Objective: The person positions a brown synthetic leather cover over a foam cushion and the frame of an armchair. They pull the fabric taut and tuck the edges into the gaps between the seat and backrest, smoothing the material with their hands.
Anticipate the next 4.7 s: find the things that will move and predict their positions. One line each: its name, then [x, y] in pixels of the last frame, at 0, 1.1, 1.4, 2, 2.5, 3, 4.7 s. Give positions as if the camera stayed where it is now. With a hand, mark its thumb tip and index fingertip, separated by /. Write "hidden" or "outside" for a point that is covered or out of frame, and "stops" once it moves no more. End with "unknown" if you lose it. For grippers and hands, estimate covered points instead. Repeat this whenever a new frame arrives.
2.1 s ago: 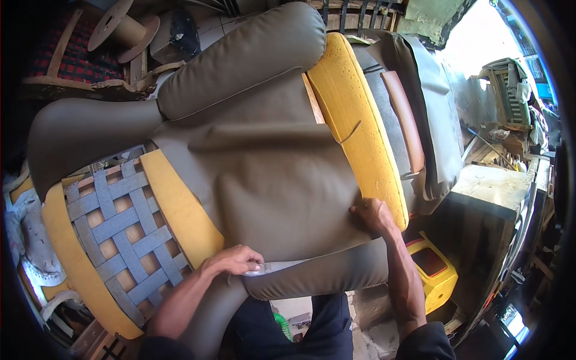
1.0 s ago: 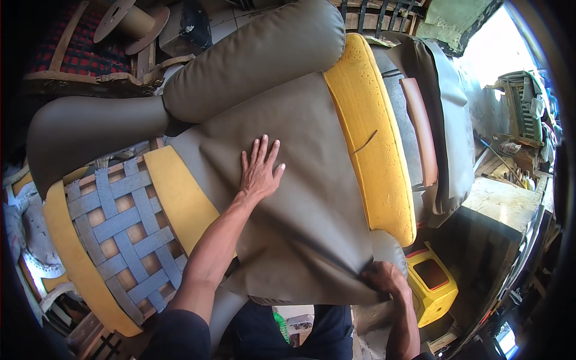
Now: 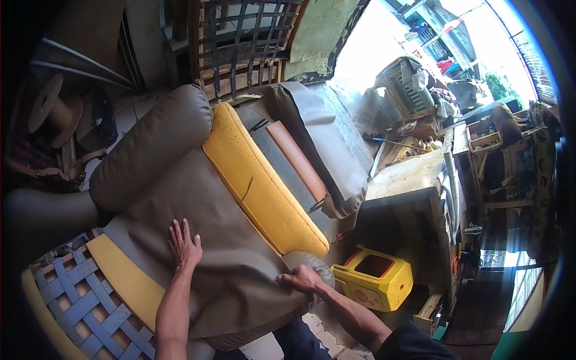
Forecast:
brown synthetic leather cover: [207, 243] [201, 241] [198, 251] [203, 252] stops
left hand: [197, 240]/[183, 223] [246, 329]/[233, 315] stops

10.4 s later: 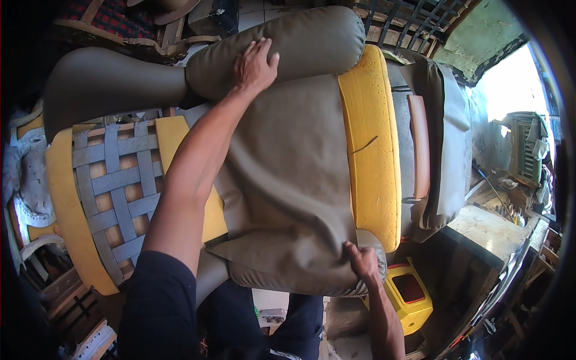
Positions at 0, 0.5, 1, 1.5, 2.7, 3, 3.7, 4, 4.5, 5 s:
brown synthetic leather cover: [284, 178] [294, 180] [295, 182] [301, 165] [303, 160] [303, 150] [301, 159] [303, 159] [311, 152] [296, 152]
left hand: [277, 54]/[269, 38] [290, 98]/[285, 93] [282, 105]/[281, 97] [275, 80]/[262, 61] [272, 205]/[270, 203] [295, 227]/[290, 231] [286, 229]/[282, 233] [287, 227]/[282, 230] [281, 217]/[274, 224] [288, 145]/[285, 123]
right hand: [348, 244]/[351, 259] [352, 245]/[353, 262] [351, 245]/[352, 261] [353, 232]/[360, 236] [345, 217]/[349, 204] [317, 229]/[322, 230] [313, 232]/[321, 235] [313, 240]/[322, 238] [318, 239]/[325, 235] [301, 141]/[301, 122]

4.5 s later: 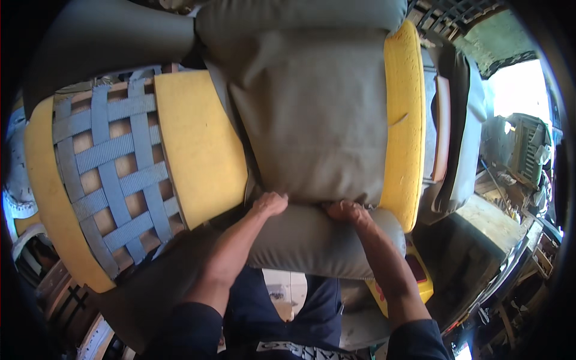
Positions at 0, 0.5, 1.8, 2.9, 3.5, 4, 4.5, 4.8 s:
brown synthetic leather cover: [315, 121] [305, 120] [301, 123] [304, 125] [304, 128] [298, 127] [311, 128] [300, 128]
left hand: [284, 191]/[276, 199] [295, 112]/[292, 89] [260, 62]/[254, 69] [280, 57]/[279, 51] [278, 61]/[277, 60] [271, 63]/[272, 58] [288, 57]/[285, 48] [277, 47]/[271, 40]
right hand: [323, 214]/[329, 209] [311, 108]/[311, 88] [307, 60]/[319, 66] [297, 52]/[301, 49] [303, 61]/[306, 62] [287, 54]/[296, 49] [324, 69]/[333, 60] [322, 60]/[332, 49]

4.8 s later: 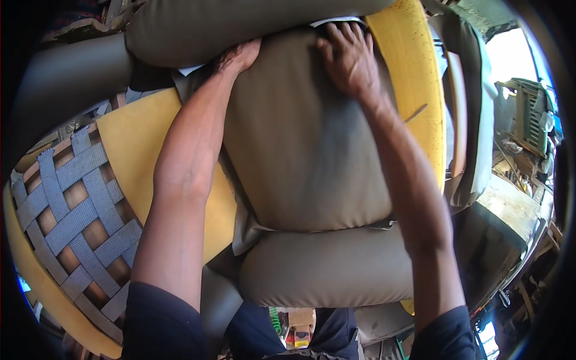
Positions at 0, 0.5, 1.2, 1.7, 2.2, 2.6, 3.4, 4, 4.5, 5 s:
brown synthetic leather cover: [301, 133] [298, 134] [314, 138] [303, 134] [310, 137] [305, 140] [304, 134] [309, 136] stops
left hand: [257, 34]/[249, 26] [251, 31]/[242, 23] [260, 37]/[247, 44] [242, 124]/[225, 113] [244, 181]/[258, 183] [245, 127]/[232, 112] [250, 157]/[234, 148] [299, 226]/[294, 229] [324, 226]/[313, 232] [316, 228]/[309, 233]
right hand: [320, 42]/[330, 26] [349, 111]/[374, 87] [371, 172]/[390, 156] [366, 174]/[388, 154] [369, 175]/[392, 155] [367, 174]/[388, 154] [368, 184]/[391, 161] [353, 224]/[358, 226] [348, 218]/[351, 223] [351, 215]/[355, 219]

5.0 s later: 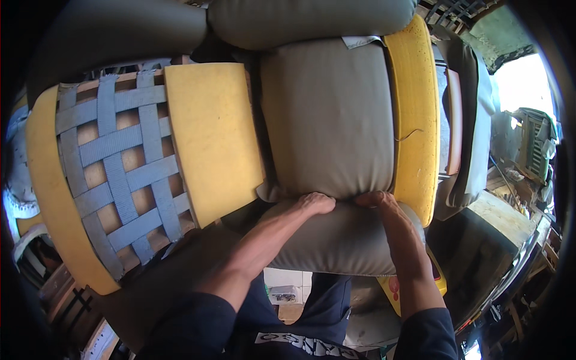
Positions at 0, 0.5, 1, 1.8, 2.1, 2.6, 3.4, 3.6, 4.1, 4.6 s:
brown synthetic leather cover: [328, 121] [329, 120] [333, 117] [335, 114] [325, 109] [359, 103] [359, 103] [357, 116] [354, 118] [351, 120]
thin leather scrap strip: [409, 134] [409, 134] [409, 134] [409, 134] [409, 134] [428, 125] [478, 121] hidden hidden hidden
left hand: [325, 202]/[317, 209] [284, 193]/[282, 200] [311, 178]/[307, 178] [368, 201]/[378, 196] [360, 203]/[365, 199] [425, 128]/[423, 124] [412, 110]/[408, 97] [364, 72]/[366, 48] [366, 61]/[366, 44] [358, 39]/[352, 30]
right hand: [355, 198]/[358, 203] [353, 199]/[357, 205] [349, 201]/[352, 206] [395, 218]/[397, 212] [394, 215]/[397, 210] stops

